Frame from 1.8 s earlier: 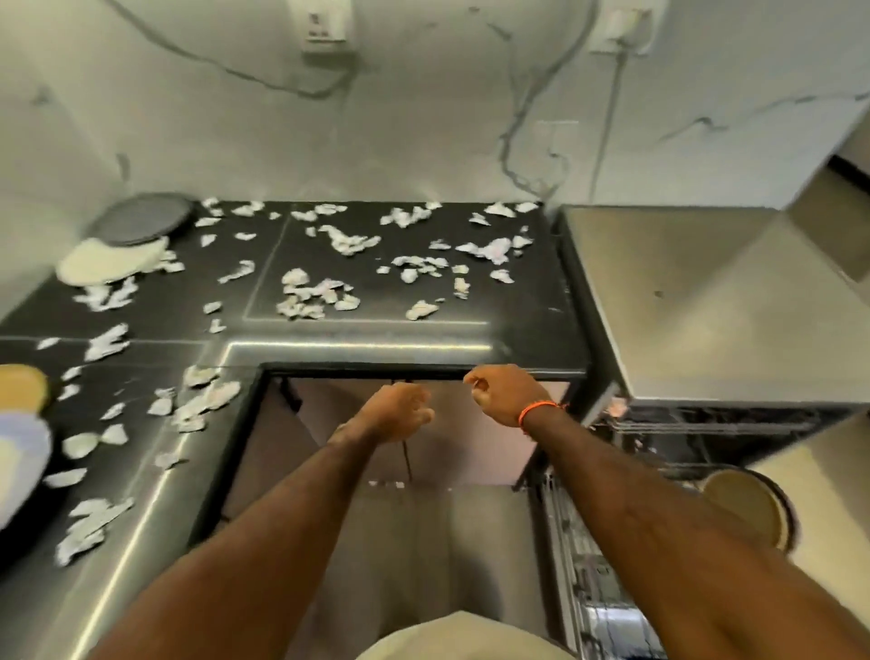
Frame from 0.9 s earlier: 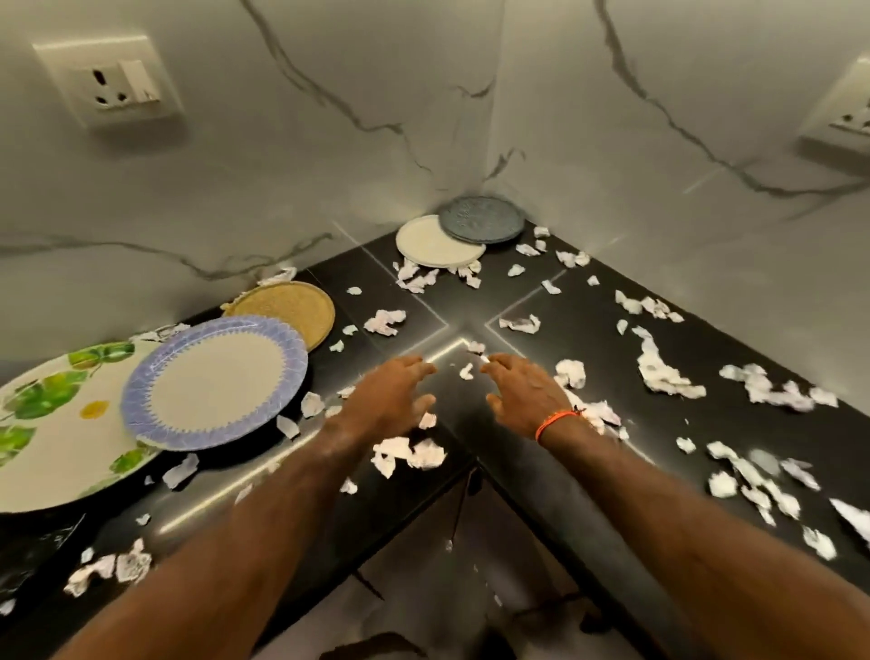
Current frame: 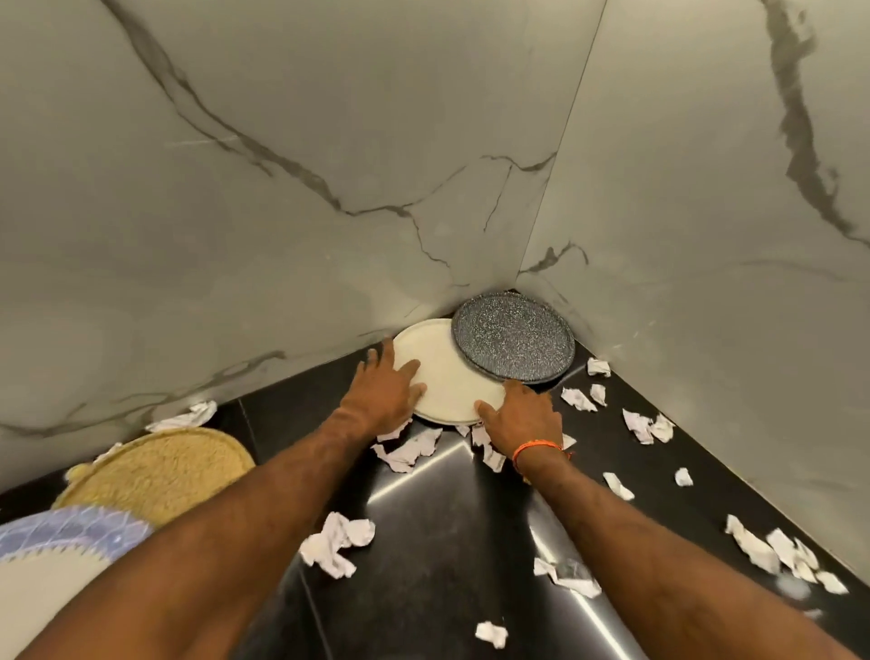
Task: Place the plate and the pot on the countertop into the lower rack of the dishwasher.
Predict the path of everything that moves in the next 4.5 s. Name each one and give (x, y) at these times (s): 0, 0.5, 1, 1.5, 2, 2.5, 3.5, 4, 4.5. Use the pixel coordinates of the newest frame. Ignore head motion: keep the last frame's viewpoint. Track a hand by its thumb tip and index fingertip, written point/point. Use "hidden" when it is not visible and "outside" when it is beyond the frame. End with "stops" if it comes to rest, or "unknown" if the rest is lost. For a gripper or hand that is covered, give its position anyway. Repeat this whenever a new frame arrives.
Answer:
small cream plate: (446, 372) (440, 412) (494, 605) outside hidden hidden hidden hidden hidden
left hand: (420, 384)/(413, 360) (390, 418)/(392, 378) (381, 576)/(386, 522) outside unknown
right hand: (480, 401)/(507, 392) (487, 455)/(500, 422) (580, 650)/(589, 562) outside unknown

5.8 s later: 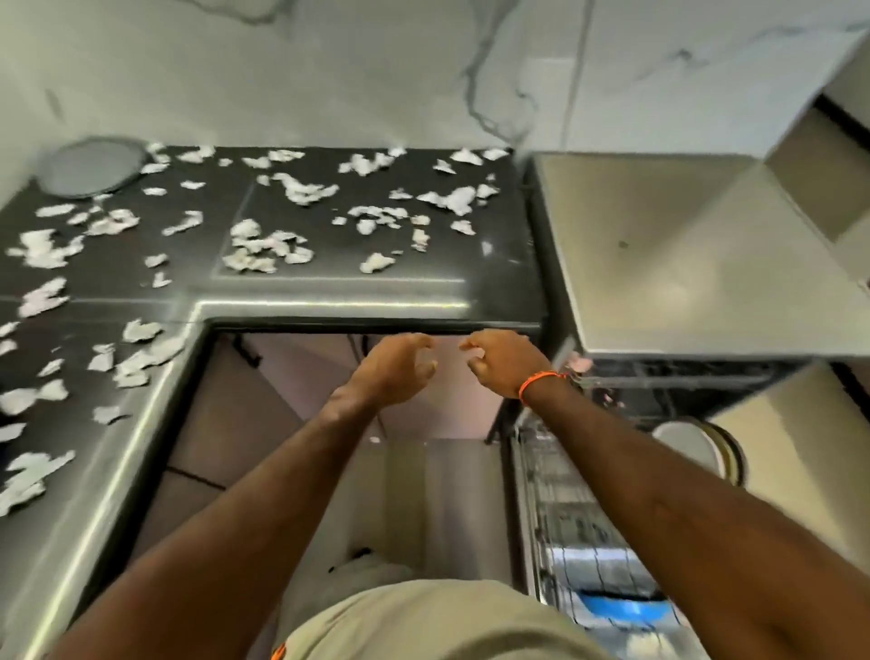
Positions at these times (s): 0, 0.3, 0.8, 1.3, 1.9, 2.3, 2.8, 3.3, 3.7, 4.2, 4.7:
grey speckled plate: (91, 166) (91, 166) (91, 166) (91, 166) (91, 166) (88, 165) (82, 162) (131, 196) (199, 216) (297, 218) (471, 297)
left hand: (433, 365)/(434, 342) (283, 330)/(269, 299) (150, 306)/(124, 286) (105, 240)/(77, 226) (53, 186)/(33, 180) (60, 178)/(37, 170) (36, 175)/(13, 164) (72, 211)/(51, 193) (124, 220)/(125, 212) (221, 193)/(230, 192) (433, 242)/(447, 240)
right hand: (475, 360)/(461, 346) (326, 313)/(314, 305) (220, 273)/(211, 274) (165, 207)/(155, 209) (121, 158)/(120, 145) (116, 178)/(127, 155) (117, 162)/(122, 136) (184, 174)/(177, 162) (257, 205)/(254, 195) (352, 199)/(350, 190) (534, 322)/(541, 311)

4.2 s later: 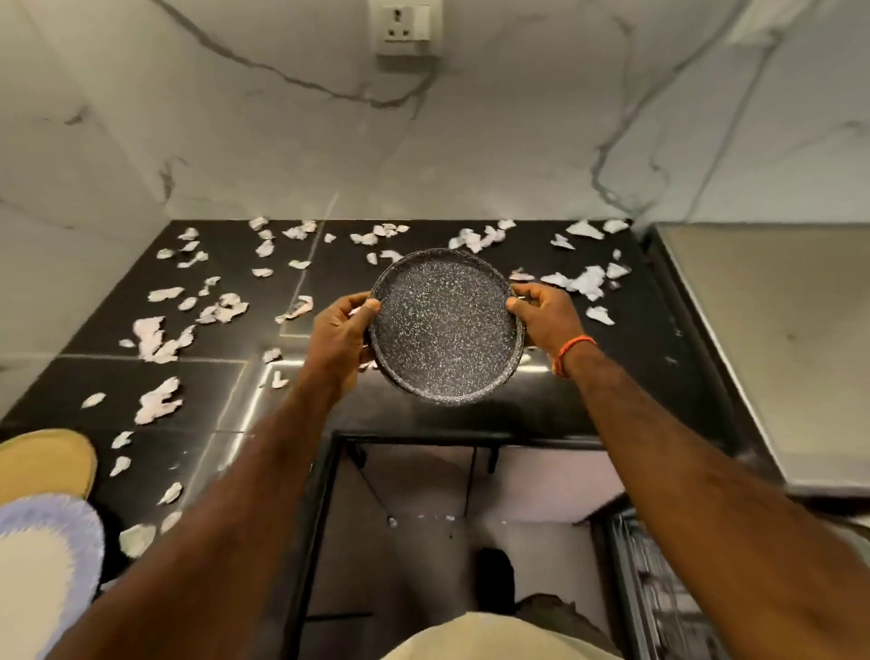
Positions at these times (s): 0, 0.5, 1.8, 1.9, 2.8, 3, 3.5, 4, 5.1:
grey speckled plate: (446, 325) (672, 432) outside outside (840, 586) (855, 584) (842, 571) stops
left hand: (377, 308)/(383, 304) (645, 377)/(659, 373) outside outside (844, 549)/(863, 545) (853, 553)/(869, 542) outside (810, 551)/(790, 526) (271, 481)/(258, 467)
right hand: (508, 304)/(504, 293) (767, 472)/(772, 456) outside outside outside outside outside outside/(853, 545) (319, 446)/(304, 445)

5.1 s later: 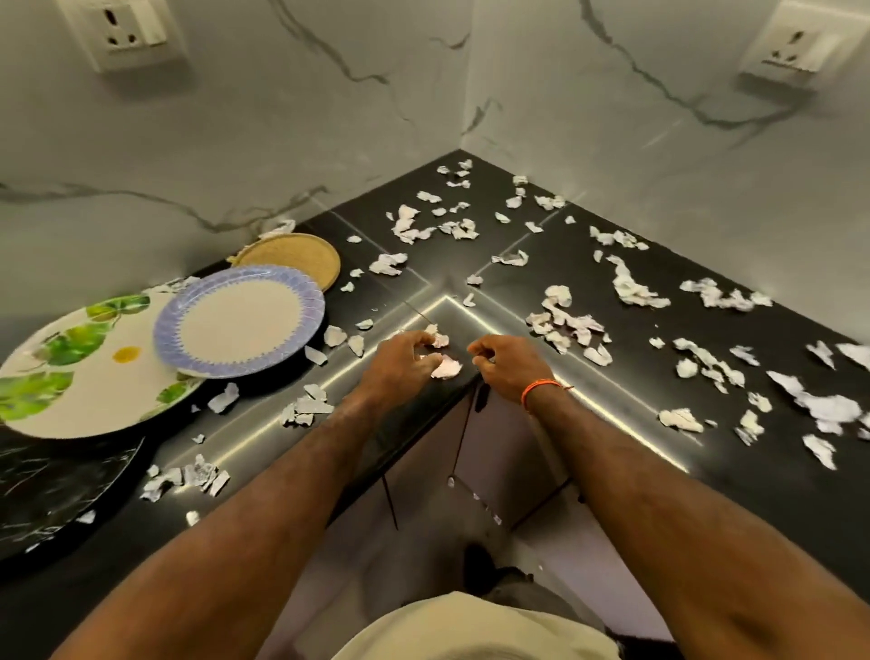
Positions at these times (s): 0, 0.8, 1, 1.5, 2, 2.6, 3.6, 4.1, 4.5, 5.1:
tan speckled plate: (288, 261) (288, 261) (288, 261) (287, 258) (309, 218) (450, 228) (739, 490) outside outside outside
left hand: (439, 356)/(434, 342) (318, 279)/(299, 268) (288, 261)/(271, 249) (249, 257)/(237, 250) (256, 203)/(267, 191) (396, 209)/(397, 206) (685, 413)/(691, 419) outside outside outside
right hand: (480, 360)/(469, 353) (376, 272)/(367, 270) (351, 267)/(347, 258) (324, 285)/(330, 254) (356, 242)/(365, 210) (509, 224)/(504, 224) (835, 570)/(833, 571) outside outside outside

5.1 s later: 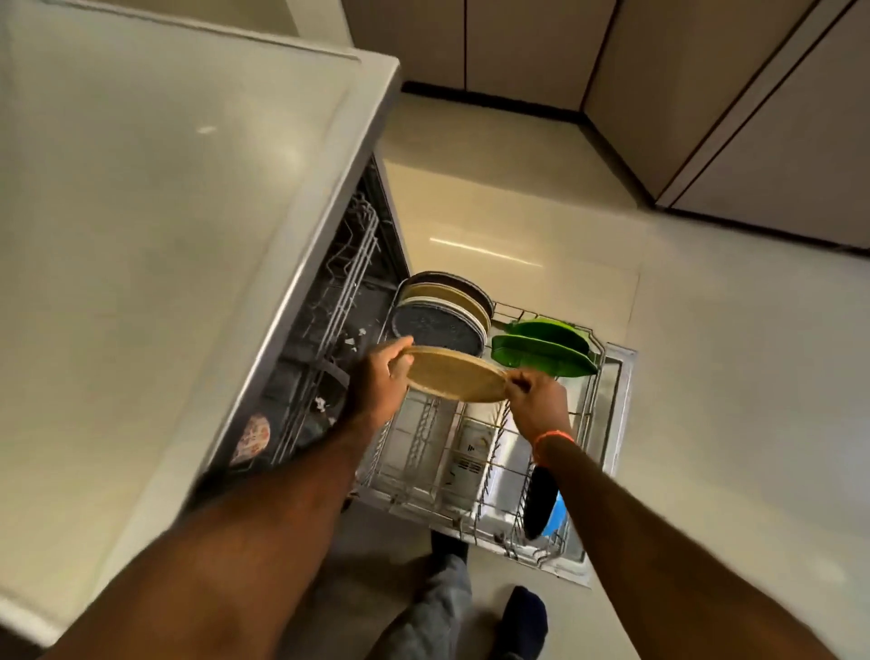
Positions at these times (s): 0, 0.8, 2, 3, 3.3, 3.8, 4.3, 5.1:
tan speckled plate: (454, 374) (439, 346) (436, 339) stops
left hand: (405, 358)/(407, 339) (411, 339)/(405, 315) outside unknown
right hand: (507, 385)/(498, 379) (469, 356)/(470, 339) outside unknown

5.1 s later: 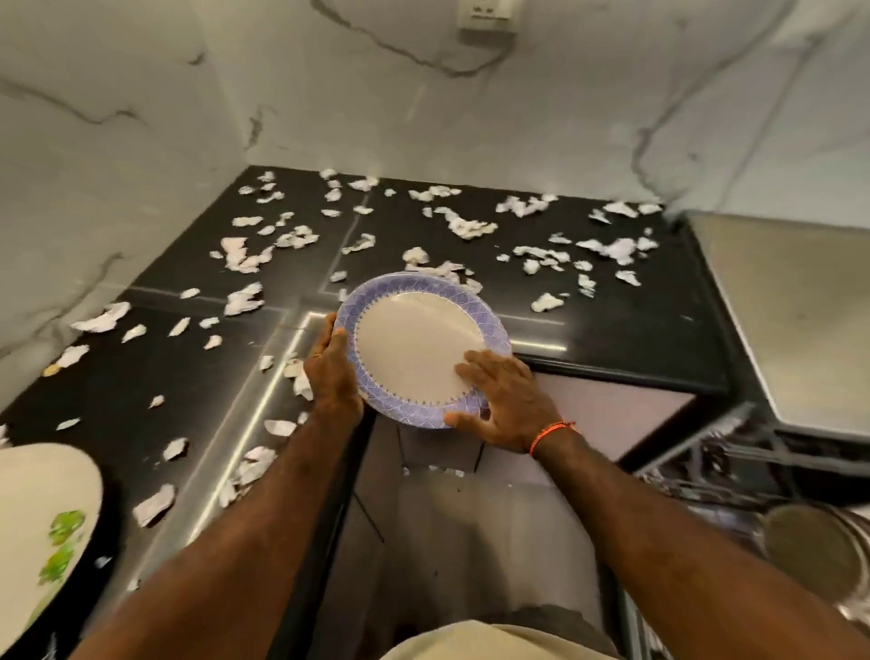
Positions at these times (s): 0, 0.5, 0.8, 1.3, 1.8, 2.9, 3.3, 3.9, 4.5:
blue-rimmed white plate: (421, 348) (618, 392) (757, 475) (825, 576) (754, 539) (725, 529) (721, 525) (747, 534) hidden
left hand: (346, 333)/(345, 316) (506, 320)/(522, 332) (638, 407)/(673, 385) (763, 527)/(771, 528) (741, 507)/(734, 514) (691, 490)/(706, 500) (688, 491)/(706, 492) (718, 517)/(741, 494) (705, 501)/(686, 471)
right hand: (449, 416)/(460, 367) (663, 462)/(646, 432) (769, 564)/(766, 522) (830, 639)/(820, 608) (761, 581)/(755, 563) (736, 562)/(732, 557) (727, 559)/(726, 555) (744, 569)/(768, 562) (774, 535)/(748, 509)

